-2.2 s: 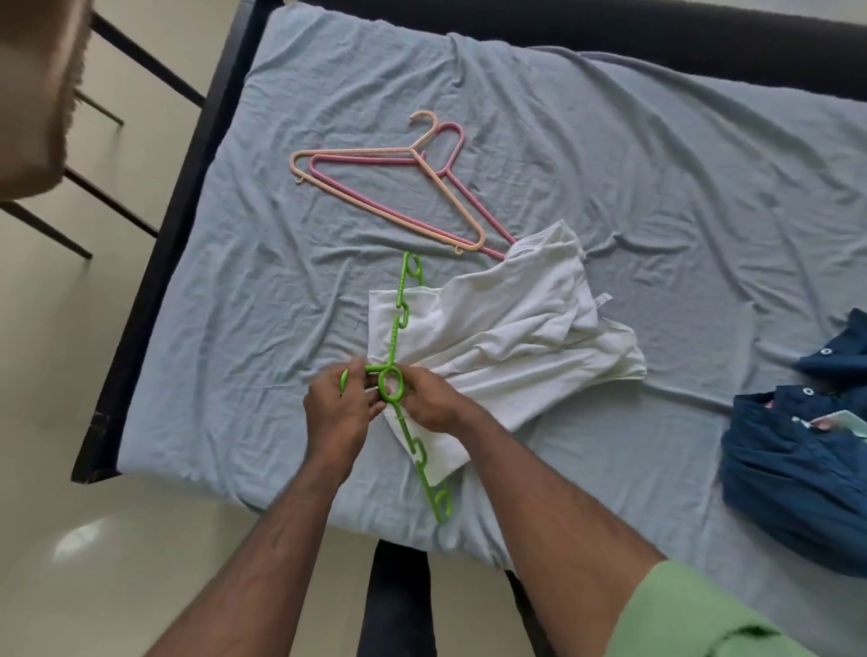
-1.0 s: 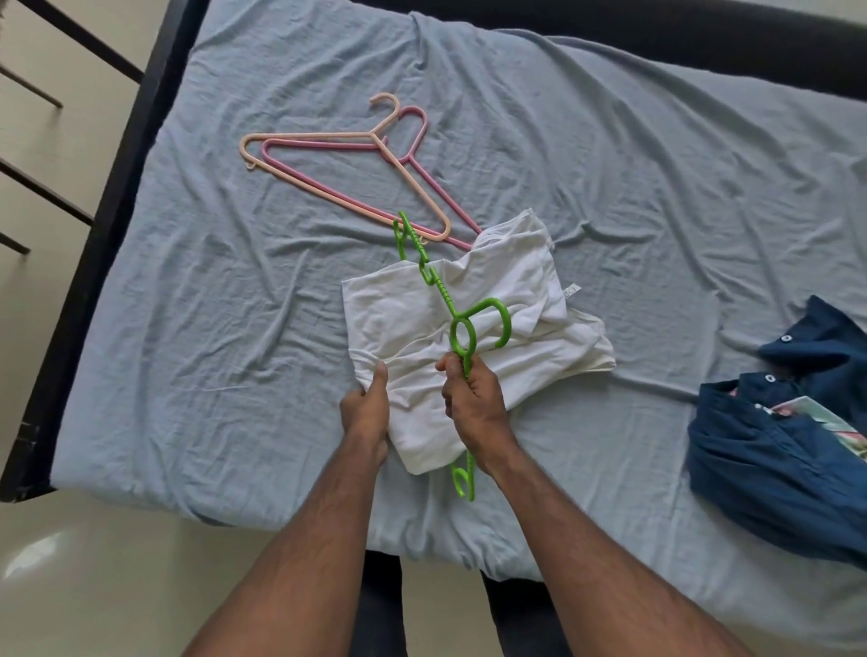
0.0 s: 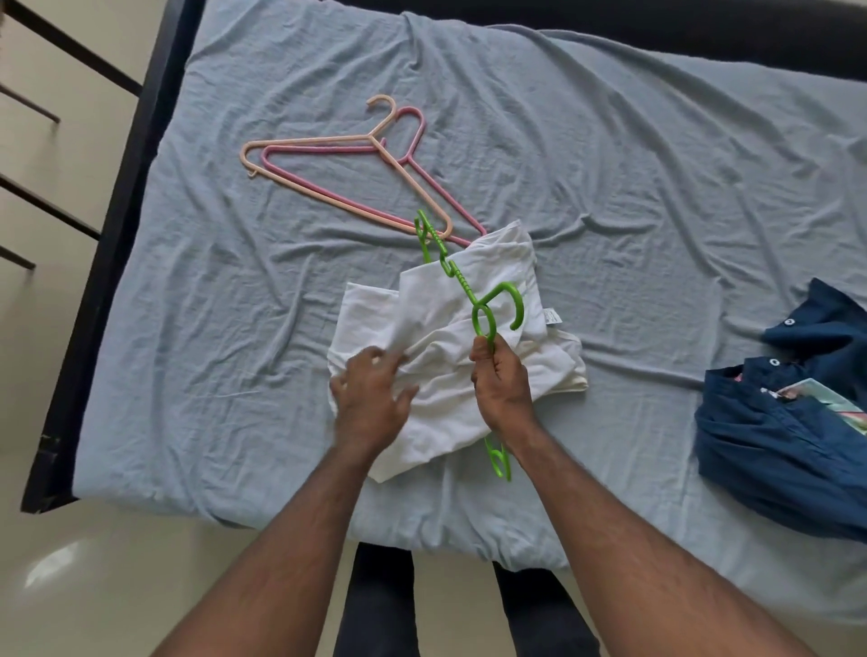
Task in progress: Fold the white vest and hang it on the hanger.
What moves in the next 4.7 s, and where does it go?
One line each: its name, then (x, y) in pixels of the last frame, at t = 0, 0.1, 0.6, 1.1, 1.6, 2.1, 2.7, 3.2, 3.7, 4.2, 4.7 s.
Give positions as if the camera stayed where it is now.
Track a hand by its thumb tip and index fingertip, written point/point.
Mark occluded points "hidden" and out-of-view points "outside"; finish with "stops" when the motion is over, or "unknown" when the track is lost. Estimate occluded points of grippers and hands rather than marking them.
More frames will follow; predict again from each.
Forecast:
green plastic hanger: (484, 322) (479, 322) (432, 258) hidden hidden hidden hidden hidden hidden hidden hidden
white vest: (447, 345) (447, 334) (404, 333) hidden hidden hidden hidden hidden hidden hidden hidden
left hand: (417, 387)/(404, 355) (447, 379)/(443, 344) (365, 314)/(351, 266) unknown
right hand: (480, 334)/(472, 357) (475, 337)/(466, 356) (438, 283)/(437, 323) unknown

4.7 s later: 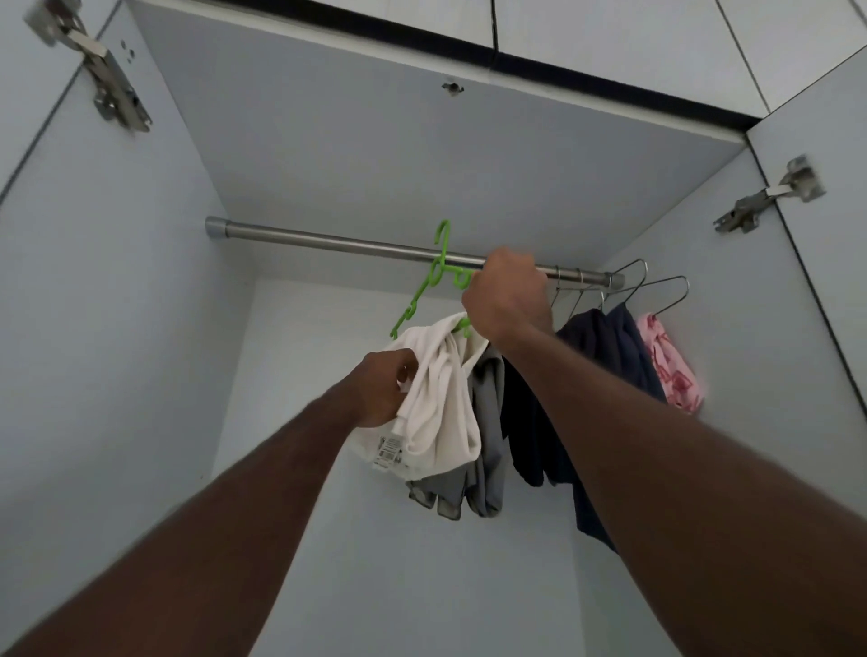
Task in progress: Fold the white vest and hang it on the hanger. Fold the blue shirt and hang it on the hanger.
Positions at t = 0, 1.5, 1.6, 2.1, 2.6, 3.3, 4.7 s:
green plastic hanger: (436, 274) (415, 300) (413, 301) (411, 299) hidden hidden hidden
white vest: (433, 400) (417, 406) (413, 408) (422, 410) (422, 410) hidden hidden
left hand: (412, 392)/(415, 383) (379, 408)/(374, 394) (382, 407)/(377, 394) (432, 376)/(412, 404) (716, 579)/(644, 591) unknown
right hand: (487, 284)/(489, 282) (481, 289)/(488, 287) (474, 297)/(484, 292) (481, 348)/(494, 354) outside unknown

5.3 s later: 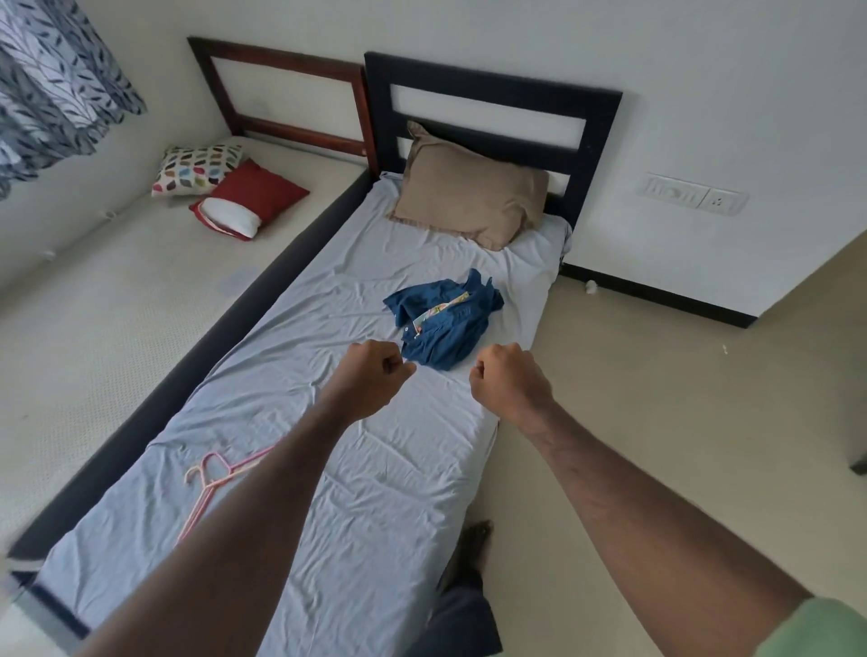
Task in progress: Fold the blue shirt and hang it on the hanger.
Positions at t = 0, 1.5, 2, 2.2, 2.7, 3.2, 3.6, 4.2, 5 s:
blue button-up shirt: (444, 318) (451, 316) (411, 351) (400, 354) (403, 350) (407, 345) (426, 316) (423, 312) (403, 281)
floral patterned cloth: (440, 309) (440, 325) (426, 329) (410, 328) (413, 316) (419, 301) (415, 274) (415, 300) (415, 300)
left hand: (408, 364)/(388, 379) (461, 331)/(463, 333) (411, 346)/(407, 351) (398, 352)/(398, 349) (396, 324)/(393, 336) (396, 319)/(401, 322) (368, 282)/(374, 281) (419, 272)/(423, 262) (380, 165)/(366, 178)
right hand: (479, 366)/(492, 377) (463, 331)/(462, 341) (415, 346)/(417, 352) (392, 337)/(396, 341) (390, 343)/(395, 330) (414, 324)/(411, 329) (454, 256)/(447, 258) (427, 247)/(425, 251) (464, 211)/(466, 232)

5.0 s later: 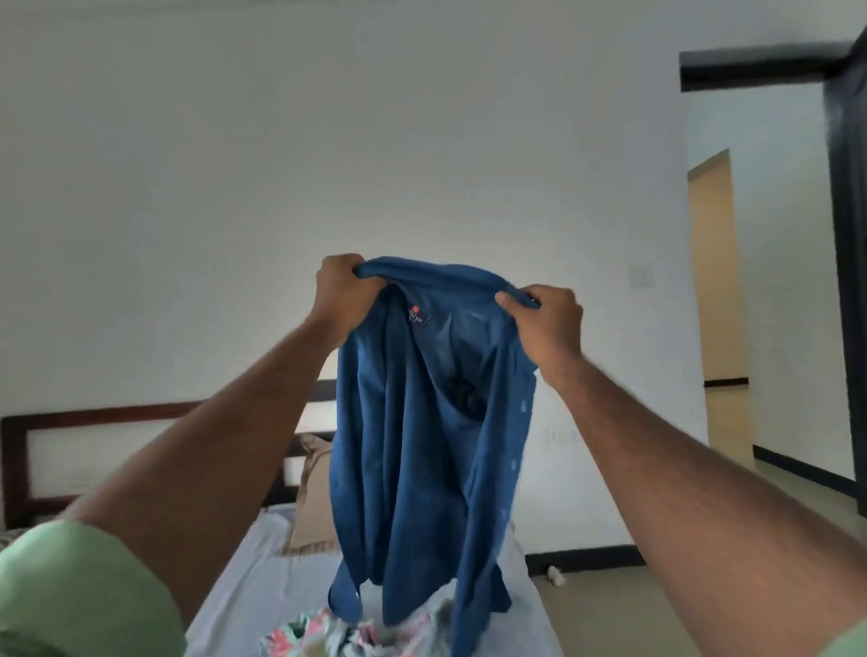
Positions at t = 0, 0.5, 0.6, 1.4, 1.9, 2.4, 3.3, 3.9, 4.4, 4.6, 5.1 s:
blue button-up shirt: (427, 440) (433, 538) (428, 579) (351, 572) (233, 529) outside outside outside outside outside outside
left hand: (377, 283)/(366, 287) (317, 410)/(326, 398) (296, 422)/(305, 417) (160, 319)/(173, 311) outside (187, 357)/(200, 368) outside outside outside outside outside
right hand: (498, 294)/(510, 315) (494, 315)/(505, 333) (491, 347)/(495, 357) (447, 368)/(445, 367) (399, 226)/(384, 265) (408, 354)/(410, 379) outside outside outside outside outside

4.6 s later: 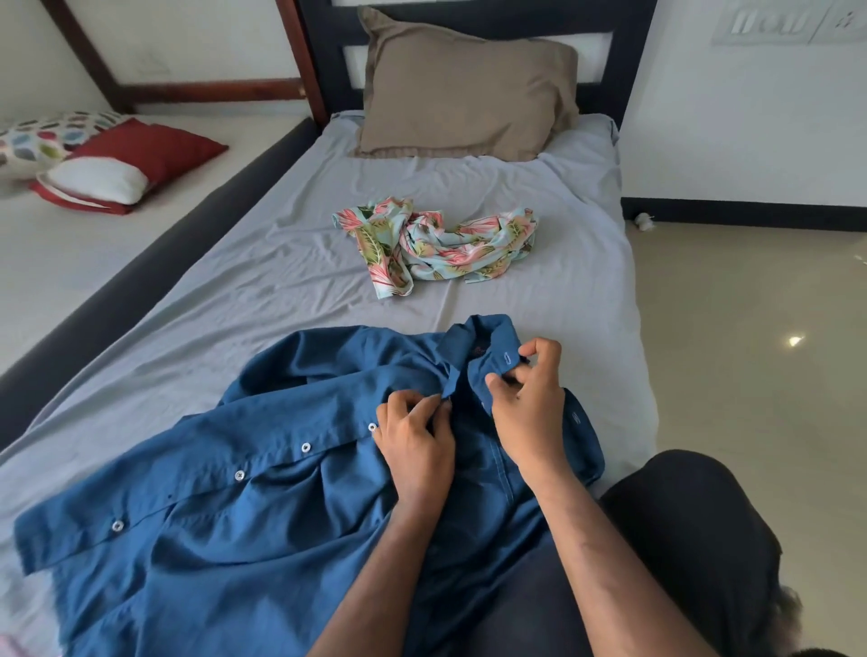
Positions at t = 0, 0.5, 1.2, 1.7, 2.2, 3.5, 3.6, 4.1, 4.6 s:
blue button-up shirt: (312, 494) (311, 494) (314, 490) (327, 487) (329, 481) (334, 490) stops
left hand: (441, 404)/(442, 401) (435, 424)/(451, 408) (413, 386)/(420, 392) (452, 373)/(456, 369) (462, 391)/(467, 397) (444, 379)/(447, 382) (453, 383)/(457, 385) (455, 383)/(461, 386) (452, 390)/(467, 401)
right hand: (495, 375)/(520, 357) (460, 428)/(500, 416) (493, 373)/(485, 390) (474, 392)/(476, 400) (472, 383)/(484, 403) (466, 387)/(471, 402) (466, 387)/(474, 406) (472, 385)/(479, 405) (467, 393)/(464, 395)

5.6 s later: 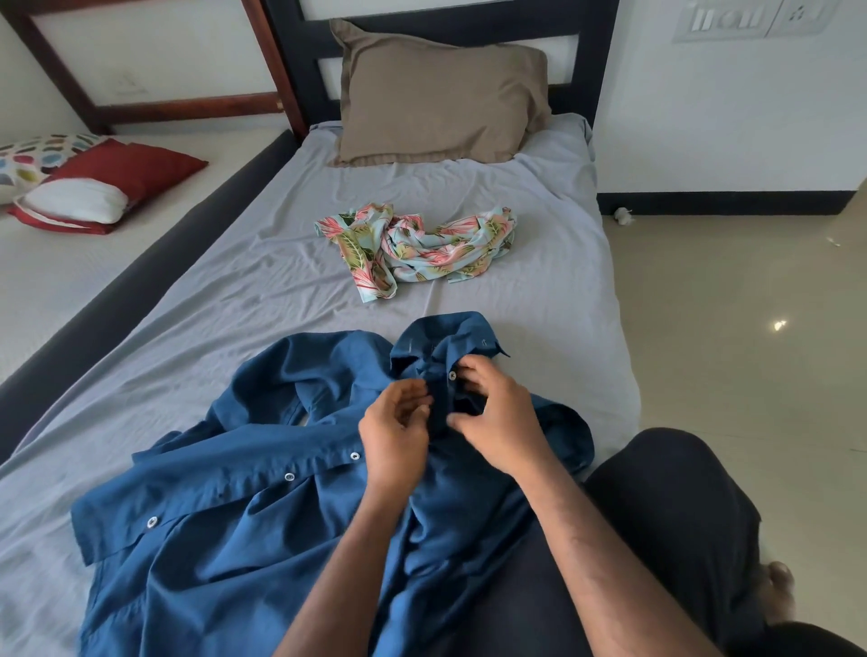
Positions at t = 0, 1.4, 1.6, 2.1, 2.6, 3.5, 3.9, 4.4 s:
blue button-up shirt: (325, 494) (348, 488) (355, 498) (334, 500) (335, 504) (334, 501) (337, 497) (329, 498)
left hand: (420, 411)/(426, 388) (383, 363)/(387, 358) (363, 382)/(366, 382) (445, 413)/(448, 418) (435, 408)/(441, 408) (443, 400)/(450, 410) (418, 395)/(430, 427) (430, 447)/(419, 426)
right hand: (448, 420)/(449, 372) (452, 392)/(460, 398) (466, 376)/(483, 411) (447, 410)/(444, 422) (446, 403)/(444, 415) (441, 411)/(444, 413) (432, 407)/(437, 411) (437, 418)/(441, 384)

